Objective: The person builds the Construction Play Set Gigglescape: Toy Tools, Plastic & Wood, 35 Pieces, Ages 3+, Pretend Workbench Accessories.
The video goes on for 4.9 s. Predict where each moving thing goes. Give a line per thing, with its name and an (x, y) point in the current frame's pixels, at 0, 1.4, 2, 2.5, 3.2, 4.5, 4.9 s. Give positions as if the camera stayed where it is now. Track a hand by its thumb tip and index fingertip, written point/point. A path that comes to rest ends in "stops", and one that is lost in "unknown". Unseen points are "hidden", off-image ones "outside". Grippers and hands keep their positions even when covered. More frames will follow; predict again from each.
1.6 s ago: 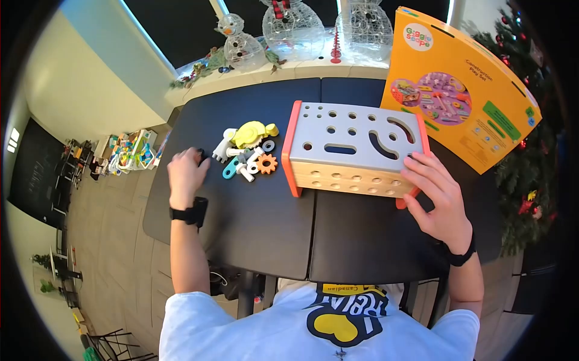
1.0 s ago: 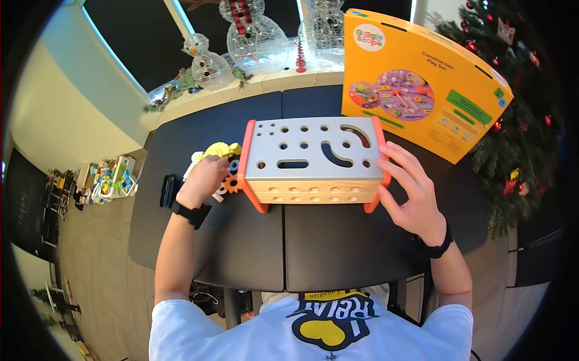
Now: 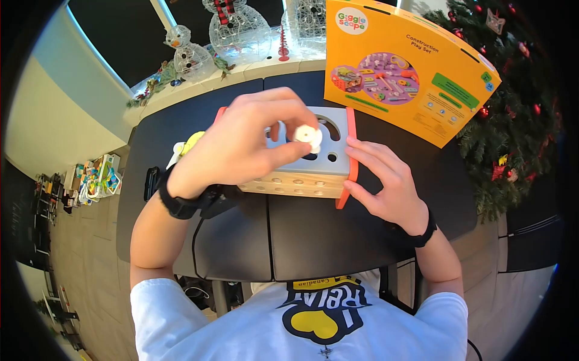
white toy bolt: (308, 138) (336, 153) (336, 155) (338, 156) hidden (338, 149) (339, 150)
left hand: (300, 147)/(313, 130) (331, 148)/(336, 136) (333, 144)/(327, 140) (341, 144)/(333, 134) (324, 153)/(336, 139) (340, 161)/(344, 142) (340, 158)/(344, 145)

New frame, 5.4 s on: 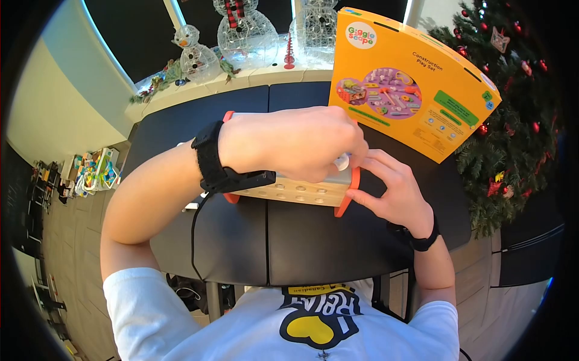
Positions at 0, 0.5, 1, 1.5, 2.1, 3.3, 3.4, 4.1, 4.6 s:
left hand: (343, 168)/(347, 160) (341, 177)/(342, 169) (331, 167)/(342, 163) (339, 165)/(329, 155) (341, 163)/(345, 154) (333, 177)/(339, 172) (341, 166)/(340, 158) (334, 165)/(330, 152) (325, 175)/(336, 167)

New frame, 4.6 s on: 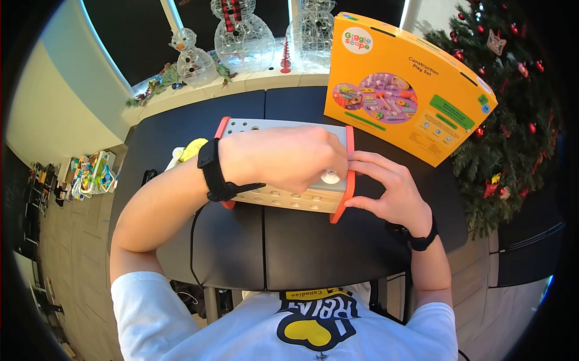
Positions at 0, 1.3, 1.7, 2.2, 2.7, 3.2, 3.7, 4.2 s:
wooden toy workbench with orange ends: (289, 191) (282, 153) (284, 155) (288, 156) (292, 153) (296, 154) (299, 147) (308, 140)
white toy bolt: (330, 175) (337, 171) (335, 172) (332, 173) (331, 174) (334, 173) (352, 144) hidden
gray toy bolt: hidden (201, 172) (205, 167) (284, 190) (291, 182) (294, 182) (313, 165) (334, 109)
left hand: (322, 181)/(333, 173) (197, 175)/(189, 170) (205, 177)/(201, 166) (284, 203)/(279, 187) (298, 194)/(274, 183) (230, 146)/(222, 141) (242, 169)/(237, 149) (261, 197)/(243, 133)
right hand: (349, 204)/(349, 165) (335, 212)/(351, 174) (335, 212)/(347, 174) (334, 212)/(345, 174) (336, 210)/(345, 175) (352, 212)/(377, 165) (344, 200)/(347, 176) (390, 160)/(378, 142)

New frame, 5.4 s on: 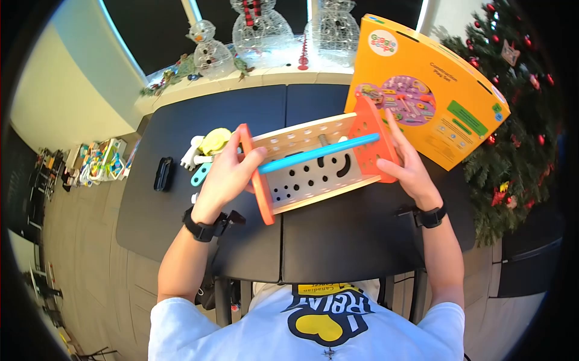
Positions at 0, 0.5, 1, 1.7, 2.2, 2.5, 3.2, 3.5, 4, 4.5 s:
wooden toy workbench with orange ends: (317, 162) (333, 168) (338, 173) (341, 178) stops
white toy bolt: (343, 140) (341, 143) (335, 145) stops
gray toy bolt: (323, 140) (327, 150) (328, 157) stops
gray toy nut: (236, 152) (236, 152) (239, 151) (249, 146) (334, 135) (359, 132) (336, 163) (332, 162) stops
left hand: (265, 149)/(246, 133) (283, 181)/(259, 171) (237, 152)/(235, 147) (254, 152)/(254, 143) (335, 139)/(332, 127) (323, 126)/(321, 132) (320, 150)/(307, 153) stops
right hand: (378, 160)/(386, 111) (385, 134)/(381, 111) (379, 122)/(369, 104) (375, 119)/(371, 100) (338, 153)/(334, 128) (361, 140)/(360, 130) (339, 163)/(343, 161) (331, 162)/(338, 167) (330, 165)/(337, 165) (332, 173)/(340, 162)

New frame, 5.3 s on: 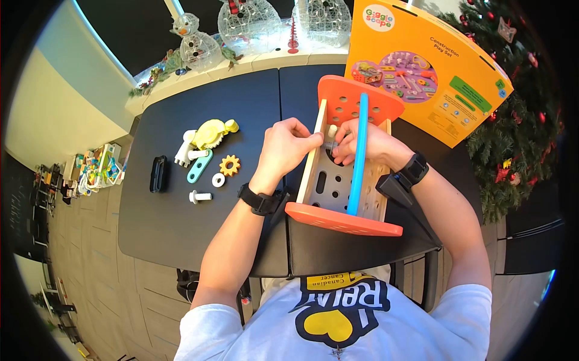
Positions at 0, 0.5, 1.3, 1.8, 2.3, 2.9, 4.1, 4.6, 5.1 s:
right hand: (332, 149)/(338, 145) (330, 134)/(336, 141) (326, 143)/(333, 150) (324, 143)/(333, 144) (326, 144)/(331, 142) (325, 145)/(333, 145) (323, 149)/(334, 147) (327, 138)/(332, 149) (328, 146)/(332, 149)

